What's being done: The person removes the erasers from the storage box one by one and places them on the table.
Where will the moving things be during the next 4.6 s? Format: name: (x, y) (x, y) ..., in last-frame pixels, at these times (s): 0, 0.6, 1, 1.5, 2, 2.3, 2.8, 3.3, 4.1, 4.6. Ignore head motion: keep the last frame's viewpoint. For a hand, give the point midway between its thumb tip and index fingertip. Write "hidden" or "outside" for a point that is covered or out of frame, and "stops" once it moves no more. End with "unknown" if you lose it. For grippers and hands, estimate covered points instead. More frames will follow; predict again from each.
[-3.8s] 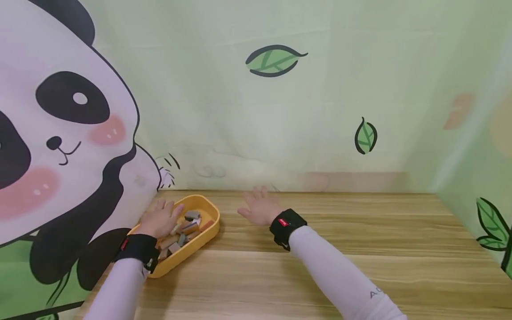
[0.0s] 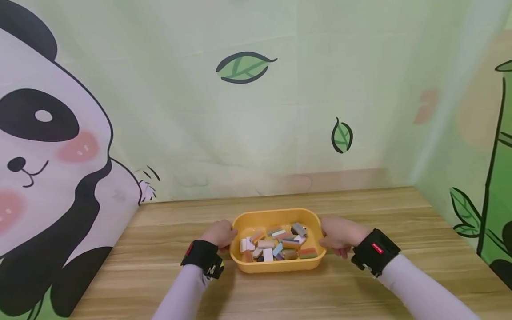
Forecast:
orange eraser with blue stripe: (290, 244) (290, 244) (290, 244) (290, 244) (290, 244) (288, 244) (284, 244) (283, 237) (338, 205) (383, 192)
right hand: (313, 236) (316, 237) (314, 237) (297, 223) (280, 233) (281, 244) (280, 245) (283, 239) (333, 209) (367, 198)

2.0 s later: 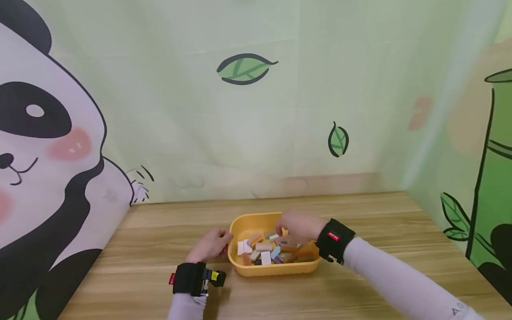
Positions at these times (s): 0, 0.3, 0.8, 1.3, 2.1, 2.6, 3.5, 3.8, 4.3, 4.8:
orange eraser with blue stripe: (287, 247) (285, 247) (281, 246) (280, 239) (336, 208) (379, 195) (388, 217) (389, 220) (386, 223) (391, 229)
right hand: (277, 236) (278, 246) (277, 248) (280, 242) (330, 211) (363, 201) (371, 220) (373, 225) (370, 223) (352, 206)

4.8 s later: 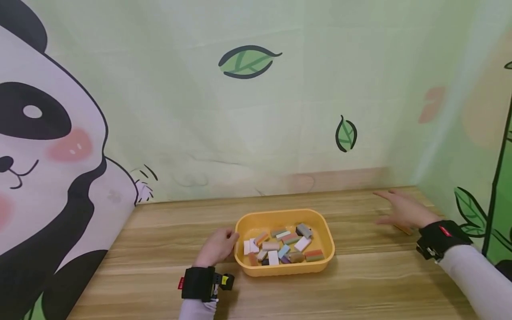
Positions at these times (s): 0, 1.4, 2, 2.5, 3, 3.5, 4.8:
orange and tan eraser: (262, 238) (262, 238) (260, 241) (257, 241) (258, 241) (257, 240) (387, 234)
right hand: (360, 202) (254, 221) (254, 235) (255, 235) (255, 237) (254, 237) (367, 227)

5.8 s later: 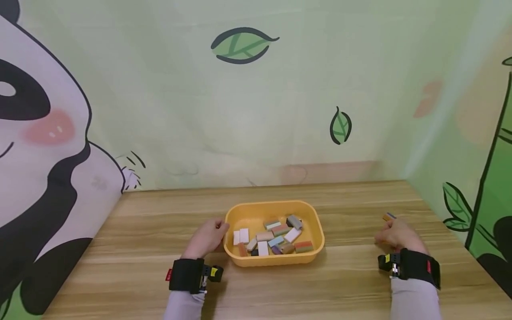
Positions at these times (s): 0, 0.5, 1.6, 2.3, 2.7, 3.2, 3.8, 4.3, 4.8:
brown and gray eraser: (286, 248) (286, 248) (286, 248) hidden hidden hidden (280, 245) (288, 231) (341, 212)
right hand: (367, 233) (369, 219) (298, 201) (271, 240) (270, 240) (270, 241) (270, 241) (282, 224) (325, 210)

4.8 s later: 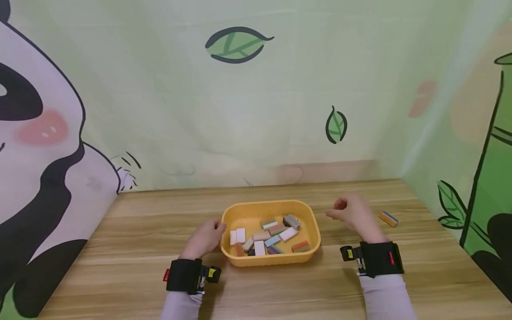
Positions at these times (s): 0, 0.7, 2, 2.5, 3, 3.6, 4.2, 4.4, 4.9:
brown and gray eraser: (337, 212) (349, 228) (354, 231) stops
red and green eraser: (301, 247) (301, 247) (301, 247) (301, 247) (301, 247) (295, 247) (294, 247) (294, 246) (297, 234)
right hand: (321, 209) (334, 221) (330, 198) (302, 214) (287, 233) (285, 242) (284, 243) (283, 243) (287, 232)

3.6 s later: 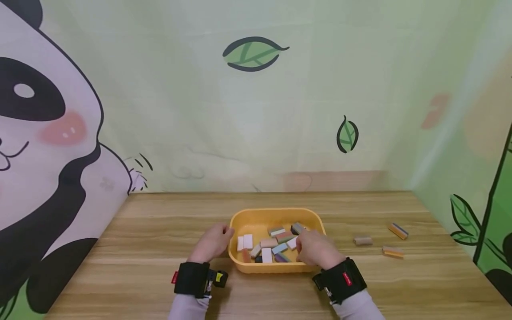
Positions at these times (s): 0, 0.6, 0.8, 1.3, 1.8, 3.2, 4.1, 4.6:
red and green eraser: (302, 255) (302, 255) (302, 253) (305, 241) (341, 192) (379, 210) stops
right hand: (292, 249) (291, 250) (291, 250) (295, 240) (328, 197) (365, 209) (365, 211) (350, 204)

